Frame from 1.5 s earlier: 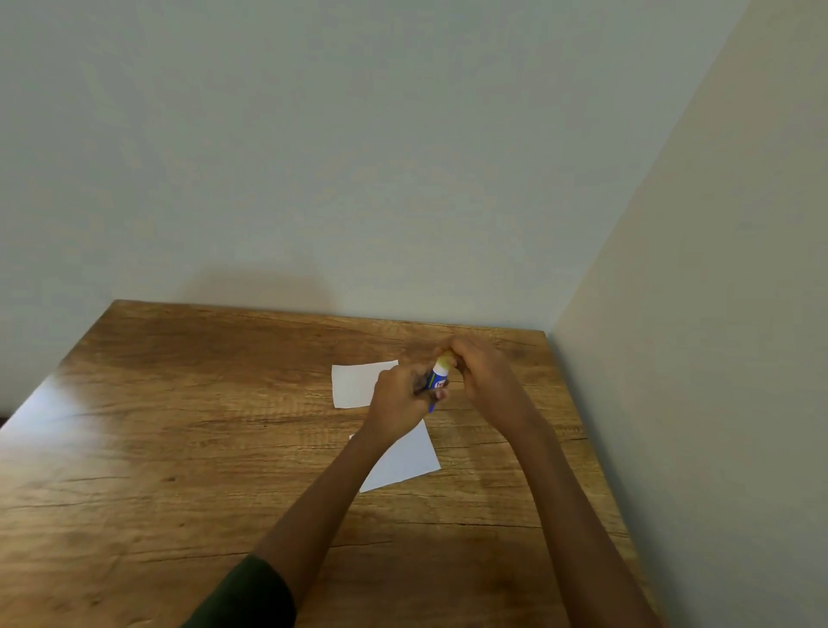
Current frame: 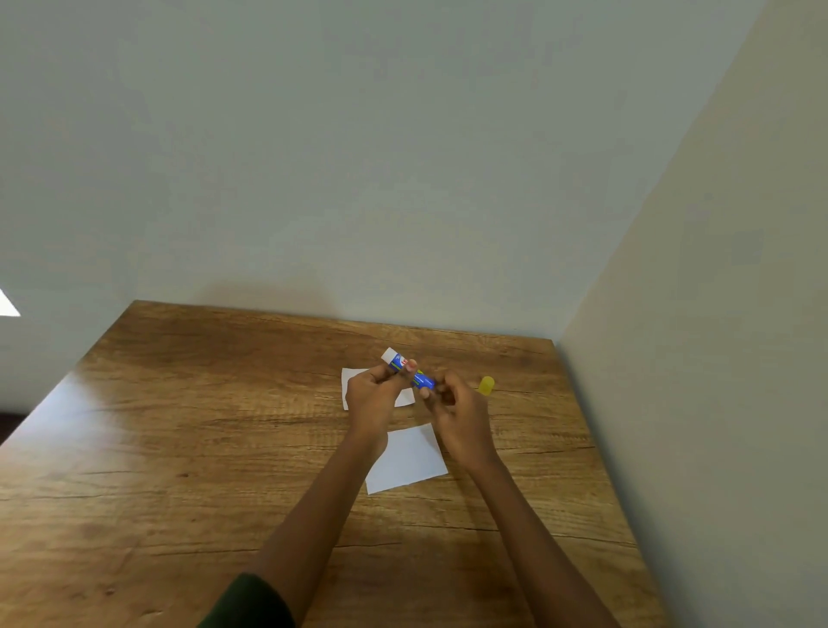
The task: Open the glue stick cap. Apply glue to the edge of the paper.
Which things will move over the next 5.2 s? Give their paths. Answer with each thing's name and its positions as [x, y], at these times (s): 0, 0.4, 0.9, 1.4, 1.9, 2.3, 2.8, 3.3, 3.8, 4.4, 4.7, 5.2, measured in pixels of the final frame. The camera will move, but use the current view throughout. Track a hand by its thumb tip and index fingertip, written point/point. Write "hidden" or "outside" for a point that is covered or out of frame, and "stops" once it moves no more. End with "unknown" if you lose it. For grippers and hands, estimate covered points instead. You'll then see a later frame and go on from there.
right hand: [421, 386]/[423, 387] [420, 381]/[422, 384] [421, 380]/[421, 390] [427, 376]/[416, 384] [428, 378]/[412, 390] [432, 375]/[416, 392] [440, 377]/[413, 403] [443, 377]/[414, 399] [443, 374]/[418, 390] [424, 381]/[416, 387] [444, 373]/[411, 399] [437, 375]/[412, 392]

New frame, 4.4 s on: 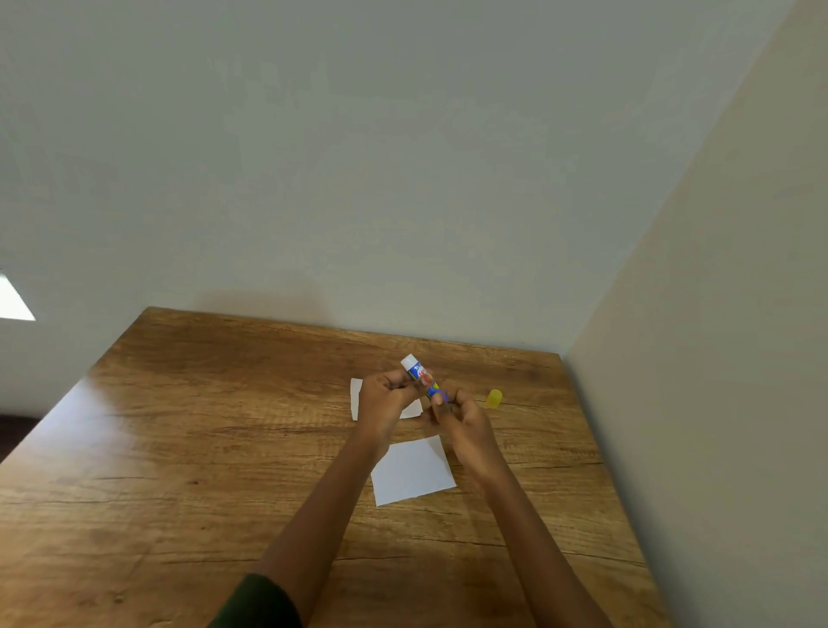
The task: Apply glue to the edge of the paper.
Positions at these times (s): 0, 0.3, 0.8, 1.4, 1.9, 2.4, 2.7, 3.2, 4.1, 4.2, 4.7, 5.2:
right hand: [434, 393]/[426, 399] [454, 385]/[421, 411] [448, 387]/[422, 404] [440, 395]/[431, 406] [440, 392]/[428, 402] [447, 388]/[429, 401] [439, 394]/[434, 396] [440, 394]/[433, 400] [443, 389]/[434, 409] [456, 384]/[431, 414] [429, 397]/[435, 402] [436, 399]/[430, 397]

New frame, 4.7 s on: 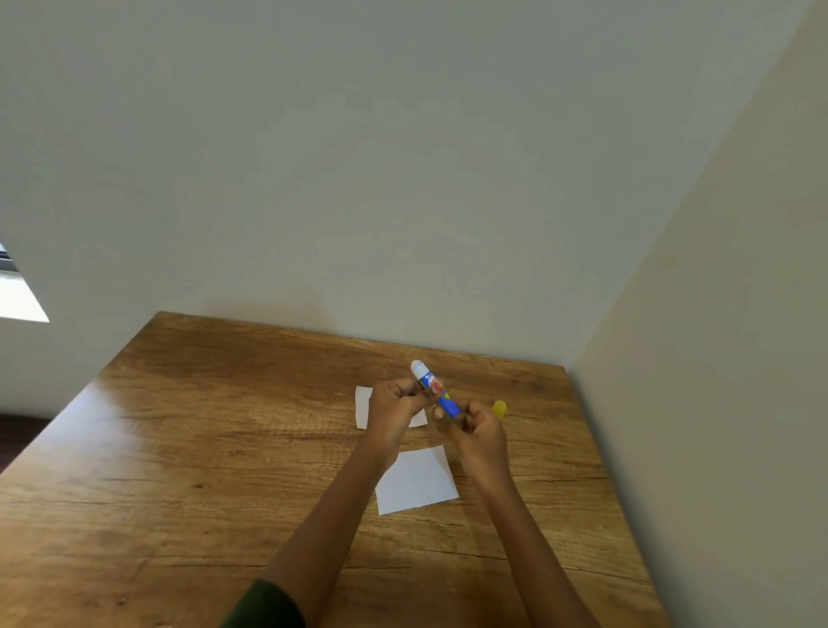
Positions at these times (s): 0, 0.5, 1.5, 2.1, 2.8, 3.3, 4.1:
blue glue stick: [436, 388] [433, 391] [447, 401] [423, 398] [388, 399] [385, 401] [424, 390]
left hand: [442, 386]/[443, 380] [442, 393]/[444, 391] [388, 414]/[373, 376] [373, 407]/[362, 376] [384, 417]/[369, 380] [378, 416]/[369, 379] [380, 424]/[387, 401]
right hand: [433, 407]/[439, 411] [440, 409]/[434, 407] [462, 409]/[453, 395] [412, 393]/[419, 394] [376, 398]/[382, 397] [371, 402]/[381, 402] [408, 386]/[424, 394]

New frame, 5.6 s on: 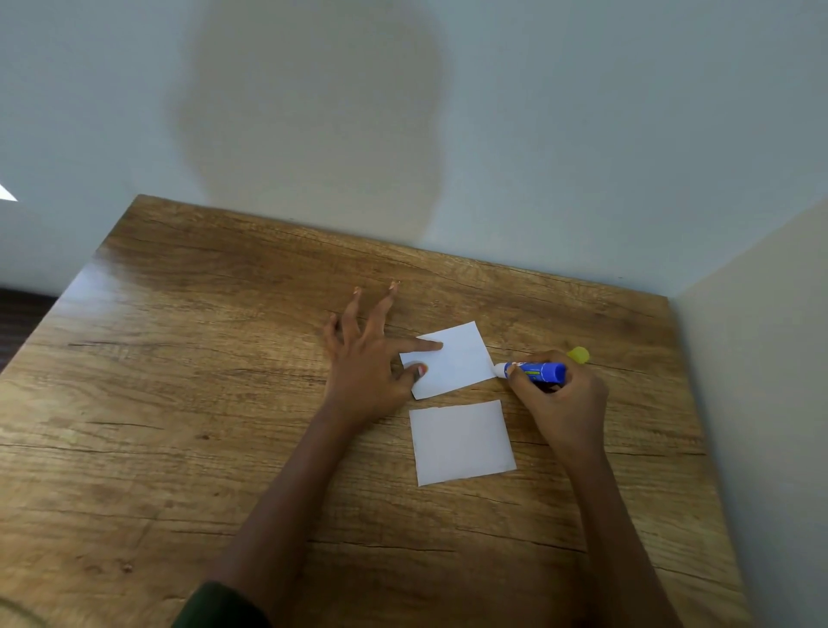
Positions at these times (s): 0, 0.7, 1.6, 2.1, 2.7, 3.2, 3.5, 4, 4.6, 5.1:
blue glue stick: [532, 372] [468, 394] [490, 386] [524, 377] [553, 361] [523, 377] [514, 379] [510, 379] [487, 327] [446, 333]
white paper sheet: [462, 442] [462, 442] [475, 443] [507, 426] [500, 420] [482, 448] [471, 444] [465, 441] [472, 436] [472, 436]
left hand: [425, 365]/[437, 341] [424, 366]/[437, 340] [424, 365]/[436, 340] [425, 365]/[437, 340] [426, 365]/[439, 343] [431, 354]/[441, 343] [445, 405]/[440, 343] [443, 430]/[437, 339] [450, 405]/[444, 341] [399, 334]/[409, 300]
right hand: [508, 366]/[524, 375] [446, 393]/[454, 385] [469, 386]/[474, 376] [504, 373]/[515, 375] [541, 353]/[541, 356] [509, 373]/[502, 364] [505, 380]/[487, 366] [503, 383]/[484, 369] [476, 328]/[468, 319] [428, 334]/[434, 328]

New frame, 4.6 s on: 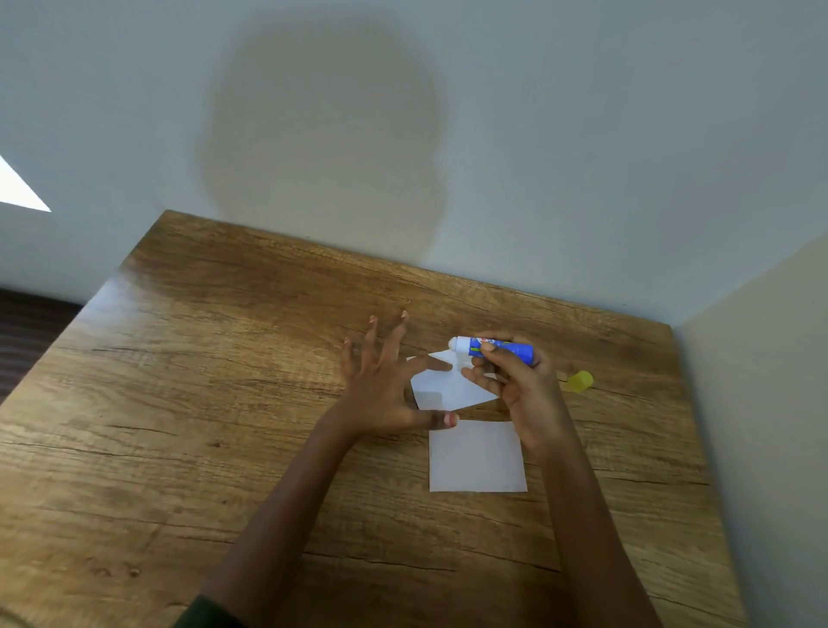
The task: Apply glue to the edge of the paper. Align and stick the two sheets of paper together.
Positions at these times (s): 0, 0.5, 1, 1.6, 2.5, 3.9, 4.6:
blue glue stick: [493, 348] [453, 353] [441, 354] [445, 357] [449, 378] [544, 341] [548, 345]
left hand: [455, 423]/[451, 360] [407, 352]/[417, 319] [400, 355]/[415, 324] [405, 356]/[417, 325] [406, 358]/[417, 326] [418, 343]/[418, 309] [431, 376]/[412, 318]
right hand: [482, 349]/[475, 340] [436, 353]/[442, 347] [421, 353]/[426, 349] [419, 363]/[428, 358] [432, 400]/[430, 390] [538, 348]/[550, 328] [551, 376]/[572, 351]

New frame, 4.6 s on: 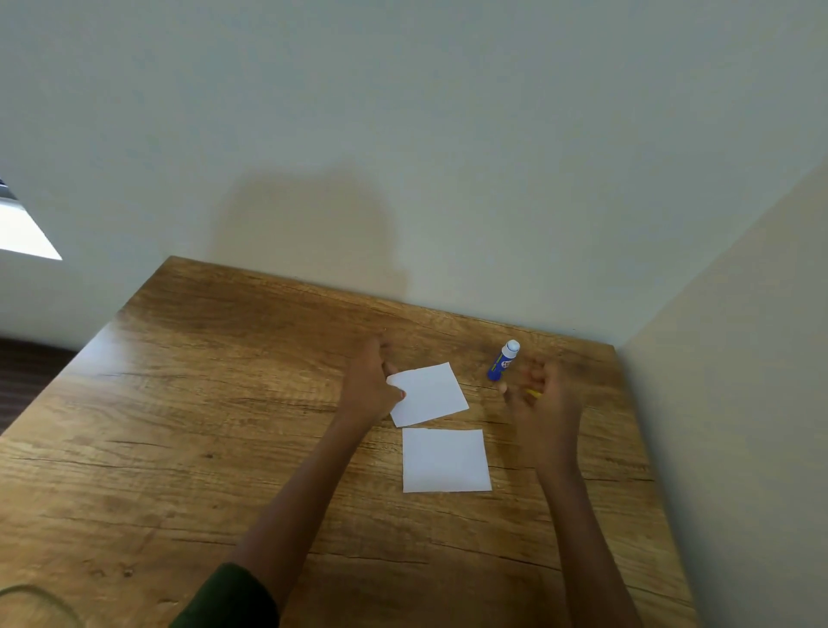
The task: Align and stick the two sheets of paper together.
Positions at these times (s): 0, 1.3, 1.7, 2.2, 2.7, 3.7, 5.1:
white paper sheet: [427, 394] [428, 390] [425, 406] [435, 411] stops
white paper sheet: [445, 460] [444, 468] [478, 433] [443, 404] [436, 410] stops
left hand: [404, 392]/[387, 341] [409, 390]/[401, 368] [415, 411]/[405, 390] [388, 397]/[402, 399] [388, 397]/[400, 401] [403, 402]/[407, 398] [400, 405]/[404, 406]
right hand: [506, 385]/[523, 362] [453, 450]/[474, 430] [496, 424]/[500, 404] [456, 395]/[464, 386] [450, 401]/[458, 390] [447, 398]/[459, 387] [453, 387]/[471, 365]

